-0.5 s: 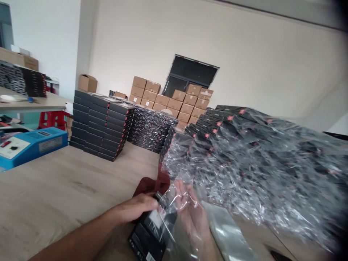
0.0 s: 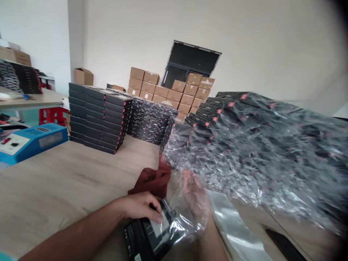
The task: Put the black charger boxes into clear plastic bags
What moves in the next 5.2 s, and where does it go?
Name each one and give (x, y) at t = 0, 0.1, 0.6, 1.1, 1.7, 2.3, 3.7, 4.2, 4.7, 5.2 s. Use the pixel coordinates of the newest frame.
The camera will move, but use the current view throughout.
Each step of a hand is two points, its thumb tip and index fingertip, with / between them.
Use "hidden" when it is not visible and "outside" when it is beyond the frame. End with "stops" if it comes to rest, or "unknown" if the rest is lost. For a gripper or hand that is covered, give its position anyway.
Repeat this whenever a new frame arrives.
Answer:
black charger box: (150, 232) (151, 230) (149, 229) (148, 231) (145, 200) (142, 195) (141, 211) (145, 216) (146, 209) (147, 202)
clear plastic bag: (185, 210) (186, 210) (185, 206) (178, 202) (161, 181) (159, 176) (167, 179) (162, 180) (161, 179) (166, 175)
left hand: (163, 223)/(164, 221) (163, 221)/(163, 219) (162, 209)/(159, 213) (163, 211)/(161, 217) (153, 176)/(150, 185) (153, 178)/(151, 179) (145, 190)/(151, 179) (152, 202)/(153, 182) (151, 192)/(155, 179) (149, 181)/(154, 172)
right hand: (193, 176)/(196, 174) (196, 177)/(199, 175) (201, 177)/(203, 176) (194, 175)/(194, 175) (169, 180)/(171, 177) (162, 180)/(160, 181) (172, 181)/(169, 180) (165, 186)/(159, 183) (166, 182)/(161, 179) (172, 182)/(171, 188)

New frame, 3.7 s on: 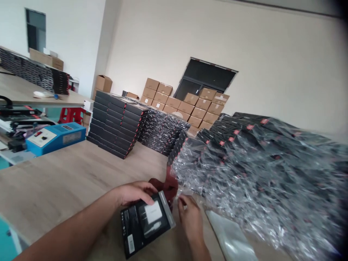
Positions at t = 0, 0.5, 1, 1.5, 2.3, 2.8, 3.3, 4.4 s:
black charger box: (147, 224) (150, 231) (151, 223) (152, 216) (155, 205) (165, 204) (166, 205) (173, 203)
clear plastic bag: (175, 194) (170, 195) (169, 194) (175, 191) (169, 182) (172, 189) (173, 196) (164, 218)
left hand: (153, 203)/(159, 192) (158, 217)/(161, 195) (158, 206)/(162, 192) (156, 193)/(162, 185) (156, 185)/(160, 177) (160, 192)/(161, 183) (159, 204)/(161, 192) unknown
right hand: (179, 198)/(177, 196) (172, 202)/(166, 197) (174, 198)/(169, 193) (179, 199)/(177, 205) (176, 197)/(174, 198) (178, 201)/(177, 191) (175, 207)/(173, 194) (189, 192)/(183, 191)

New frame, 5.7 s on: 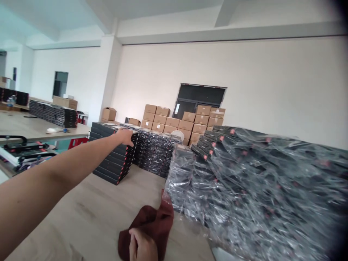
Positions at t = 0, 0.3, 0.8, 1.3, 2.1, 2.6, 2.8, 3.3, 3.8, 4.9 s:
black charger box: (128, 134) (143, 153) (155, 219) (133, 235) outside outside (130, 260) outside (127, 255) outside
clear plastic bag: hidden hidden hidden hidden (212, 258) (159, 234) (158, 220) (157, 223) (157, 218) (207, 228)
left hand: (137, 142)/(136, 134) (141, 161)/(144, 151) (143, 200)/(150, 206) (145, 207)/(156, 226) (150, 235)/(157, 239) (149, 247)/(150, 248) (150, 232)/(148, 238) (147, 232)/(146, 236) (148, 224)/(139, 229) (140, 253)/(152, 241)
right hand: (134, 234)/(128, 234) (155, 219)/(150, 214) (172, 217)/(170, 207) (193, 237)/(192, 241) (209, 234)/(218, 252) (167, 217)/(168, 225) (161, 224)/(164, 229) (148, 246)/(150, 245) (155, 232)/(156, 233) (212, 231)/(213, 227)

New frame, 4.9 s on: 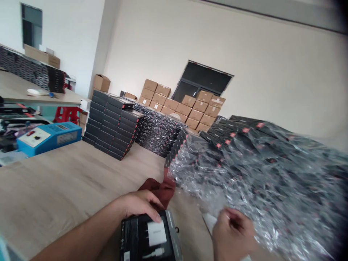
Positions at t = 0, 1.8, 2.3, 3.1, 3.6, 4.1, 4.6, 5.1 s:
black charger box: (150, 238) hidden (148, 224) (150, 215) (153, 213) (154, 205) (164, 205) (165, 208)
clear plastic bag: (215, 204) (173, 194) (170, 195) (168, 191) (168, 188) (167, 183) (172, 187) (172, 196)
right hand: (220, 207)/(219, 204) (169, 199)/(166, 199) (174, 200)/(172, 198) (175, 205)/(173, 208) (177, 200)/(175, 201) (175, 196)/(172, 200) (179, 200)/(178, 190) (170, 220)/(167, 202)

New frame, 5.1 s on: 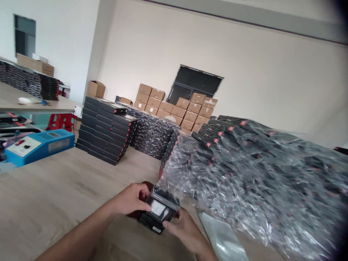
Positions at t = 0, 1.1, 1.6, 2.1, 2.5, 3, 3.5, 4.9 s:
black charger box: (159, 210) (160, 209) (165, 210) (179, 208) (187, 211) (171, 197) (148, 162) (196, 134)
clear plastic bag: (166, 197) (163, 203) (165, 213) (175, 215) (177, 224) (164, 213) (148, 176) (194, 138)
right hand: (163, 222)/(161, 204) (166, 210)/(167, 201) (181, 197)/(181, 192) (198, 196)/(195, 196) (203, 197)/(201, 200) (178, 197)/(172, 192) (154, 204)/(148, 211) unknown

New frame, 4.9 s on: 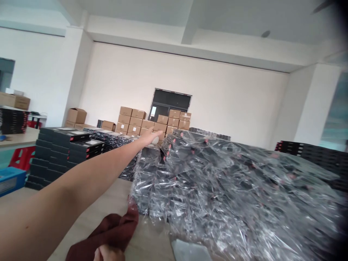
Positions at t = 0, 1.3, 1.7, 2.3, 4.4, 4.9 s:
dark red cloth: (108, 233) (108, 233) (108, 233) (108, 233) (116, 239) (106, 232)
black charger box: (87, 145) (87, 145) (91, 144) (118, 212) (86, 239) outside
left hand: (163, 136)/(159, 131) (118, 146)/(118, 141) (94, 151)/(98, 144) (99, 206)/(103, 200) (82, 201)/(100, 210) (101, 242)/(114, 246)

